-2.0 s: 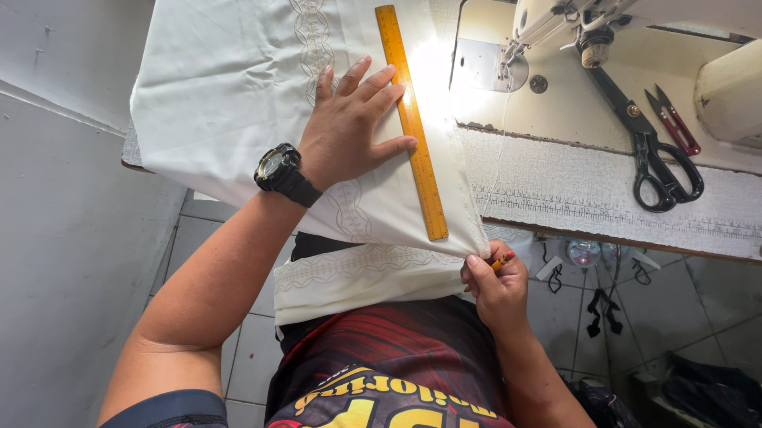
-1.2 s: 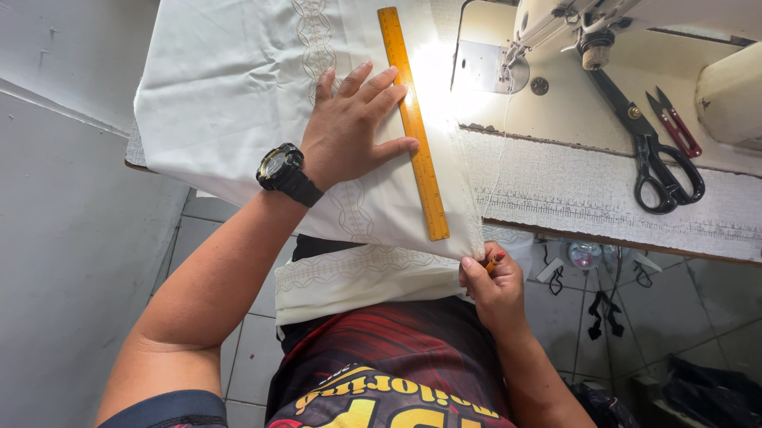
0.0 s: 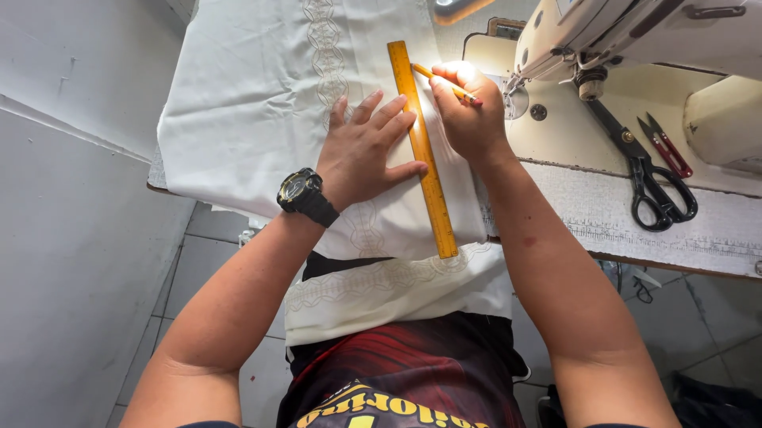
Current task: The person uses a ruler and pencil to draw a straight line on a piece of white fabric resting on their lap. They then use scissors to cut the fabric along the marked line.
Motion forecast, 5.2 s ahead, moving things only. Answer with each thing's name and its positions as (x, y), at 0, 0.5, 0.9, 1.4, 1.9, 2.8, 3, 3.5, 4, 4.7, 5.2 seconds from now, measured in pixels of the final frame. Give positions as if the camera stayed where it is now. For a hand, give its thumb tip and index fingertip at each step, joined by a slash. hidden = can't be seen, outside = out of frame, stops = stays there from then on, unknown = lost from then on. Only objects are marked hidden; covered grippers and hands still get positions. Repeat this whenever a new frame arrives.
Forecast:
yellow wooden ruler: (421, 149) (421, 144) (427, 167) (459, 191) (441, 173) (429, 160) stops
yellow pencil with red eraser: (446, 86) (565, 296) (475, 292) (511, 315) (496, 308) (477, 286) (479, 288) (475, 290) (474, 289) (475, 293) (499, 128)
white embroidered fabric panel: (324, 122) (324, 122) (318, 109) (322, 66) (323, 81) (331, 102) stops
left hand: (426, 169)/(410, 120) (426, 170)/(410, 121) (422, 191)/(404, 130) (385, 55)/(355, 8) (388, 103)/(355, 56) (414, 140)/(417, 115) (408, 138)/(416, 115) (406, 139)/(415, 116) (406, 139)/(414, 115) (433, 167)/(411, 120) (437, 175)/(409, 120)
right hand: (437, 84)/(433, 71) (522, 286)/(513, 305) (445, 267)/(445, 296) (476, 297)/(466, 285) (464, 288)/(450, 274) (453, 258)/(445, 259) (459, 259)/(447, 261) (451, 265)/(435, 264) (450, 267)/(437, 266) (452, 269)/(444, 276) (491, 121)/(478, 117)

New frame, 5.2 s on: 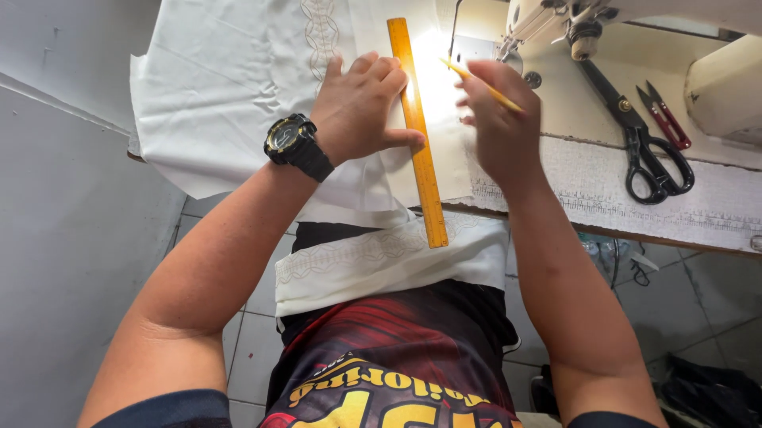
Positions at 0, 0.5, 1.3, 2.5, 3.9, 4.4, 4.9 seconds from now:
yellow wooden ruler: (417, 133) (417, 131) (419, 146) (665, 74) stops
yellow pencil with red eraser: (483, 87) (442, 47) (460, 260) (714, 175) (756, 172) stops
large black tailor's scissors: (635, 126) (635, 126) (635, 126) (635, 126) (631, 118) (603, 168) (575, 266)
white embroidered fabric panel: (301, 59) (301, 59) (301, 59) (301, 59) (301, 59) (301, 59) (285, 18)
left hand: (425, 145)/(397, 88) (423, 145)/(396, 93) (429, 154)/(405, 102) (361, 75)/(321, 23) (361, 76)/(321, 22) (363, 76)/(323, 23) (369, 72)/(326, 20)
right hand: (478, 83)/(465, 80) (432, 54)/(422, 44) (437, 235)/(430, 244) (662, 145)/(725, 134) (641, 170)/(639, 142) (600, 224)/(605, 190) (577, 313)/(579, 262)

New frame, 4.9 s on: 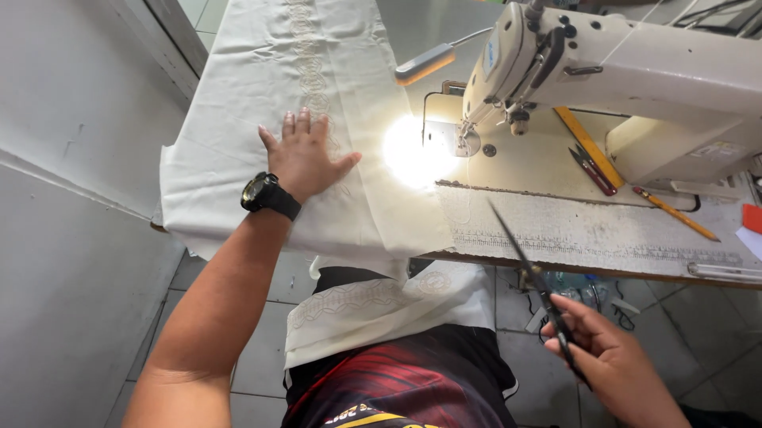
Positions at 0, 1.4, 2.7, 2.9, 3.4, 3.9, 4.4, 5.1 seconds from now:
large black tailor's scissors: (544, 297) (451, 296) (445, 286) (443, 283) (444, 284) (441, 275) (443, 279) (444, 281)
white embroidered fabric panel: (304, 119) (314, 143) (311, 137) (309, 129) (309, 125) (309, 129) (313, 139) (315, 151)
left hand: (359, 151)/(323, 115) (375, 144)/(344, 102) (376, 147)/(342, 105) (375, 147)/(341, 105) (375, 147)/(341, 106) (374, 147)/(341, 105) (379, 163)/(346, 119) (386, 187)/(351, 139)
right hand: (555, 342)/(550, 297) (456, 360)/(457, 322) (447, 343)/(452, 311) (444, 338)/(449, 306) (446, 337)/(448, 306) (441, 329)/(446, 298) (445, 332)/(448, 302) (444, 336)/(450, 302)

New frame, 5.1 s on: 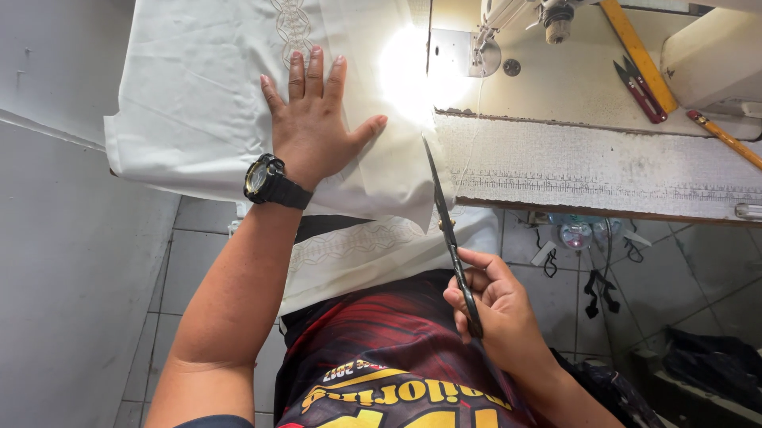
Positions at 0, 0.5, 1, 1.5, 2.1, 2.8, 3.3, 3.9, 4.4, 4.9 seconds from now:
white embroidered fabric panel: (289, 77) (293, 94) (296, 110) (299, 117) (302, 128) (307, 134) (308, 147) (310, 157) (312, 165) (315, 166)
left hand: (384, 121)/(339, 59) (389, 149)/(343, 84) (396, 179)/(352, 114) (402, 198)/(357, 138) (388, 171)/(349, 112) (395, 189)/(352, 138) (374, 154)/(342, 100) (379, 181)/(346, 126) (383, 194)/(349, 139) (370, 138)/(340, 93)

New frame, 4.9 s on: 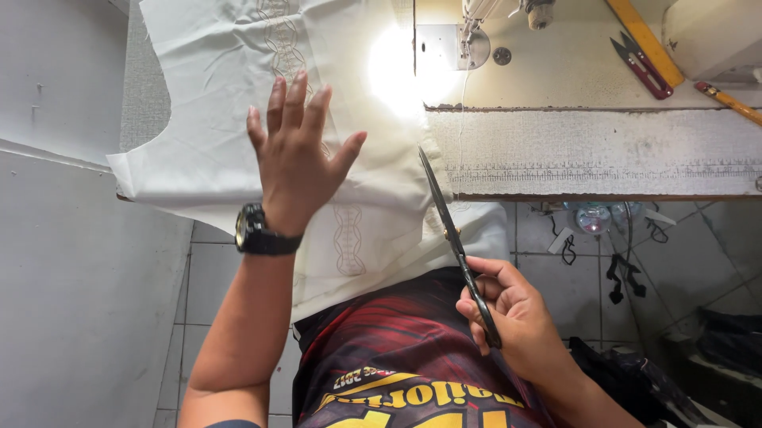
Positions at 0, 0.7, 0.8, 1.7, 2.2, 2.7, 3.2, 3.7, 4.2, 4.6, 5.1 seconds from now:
large black tailor's scissors: (455, 243) (455, 244) (453, 239) (447, 230) (447, 226) (453, 243) (443, 223) (441, 216) (442, 213) (437, 206) (426, 180)
white embroidered fabric panel: (310, 174) (312, 178) (314, 180) (314, 185) (318, 190) (320, 192) (323, 197) (327, 205) (331, 210) stops
left hand: (362, 141)/(328, 99) (375, 177)/(335, 124) (378, 186)/(339, 133) (380, 174)/(339, 119) (387, 197)/(347, 141) (389, 171)/(348, 119) (394, 187)/(351, 135) (402, 212)/(359, 156) (404, 224)/(362, 167) stops
right hand: (460, 303)/(464, 263) (456, 300)/(460, 261) (456, 297)/(459, 258) (450, 290)/(454, 251) (450, 283)/(454, 247) (457, 301)/(461, 261) (443, 280)/(449, 244) (442, 272)/(447, 236) (438, 265)/(446, 231) (432, 256)/(441, 222) (419, 224)/(431, 194)

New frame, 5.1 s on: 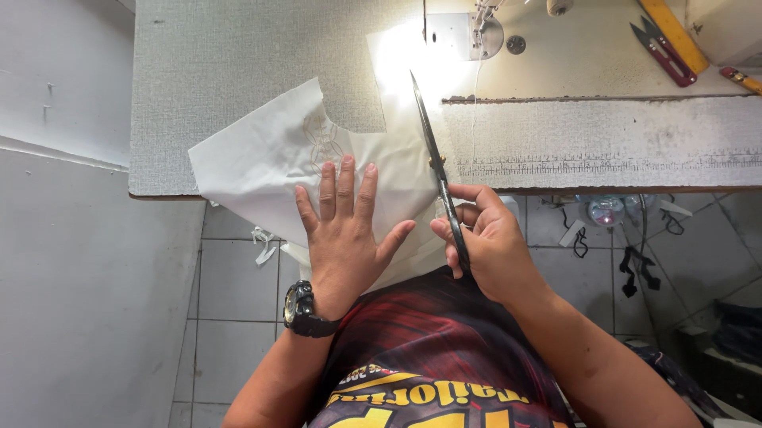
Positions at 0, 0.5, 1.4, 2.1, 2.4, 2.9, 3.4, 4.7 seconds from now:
large black tailor's scissors: (441, 176) (433, 145) (432, 116) (524, 303) (593, 233) (621, 91) stops
white embroidered fabric panel: (338, 208) (339, 207) (321, 203) (270, 155) (268, 155) (267, 153) (265, 152) (261, 131)
left hand: (414, 222)/(373, 166) (414, 222)/(374, 167) (380, 199)/(334, 148) (269, 52)/(218, 18) (264, 50)/(217, 17) (267, 53)/(222, 26) (266, 53)/(222, 25) (260, 30)/(203, 5)
right hand: (433, 221)/(445, 190) (424, 185)/(436, 162) (420, 146)/(433, 128) (525, 326)/(506, 279) (600, 292)/(591, 232) (537, 135)/(550, 103) (412, 140)/(444, 87) (312, 185)/(315, 145)

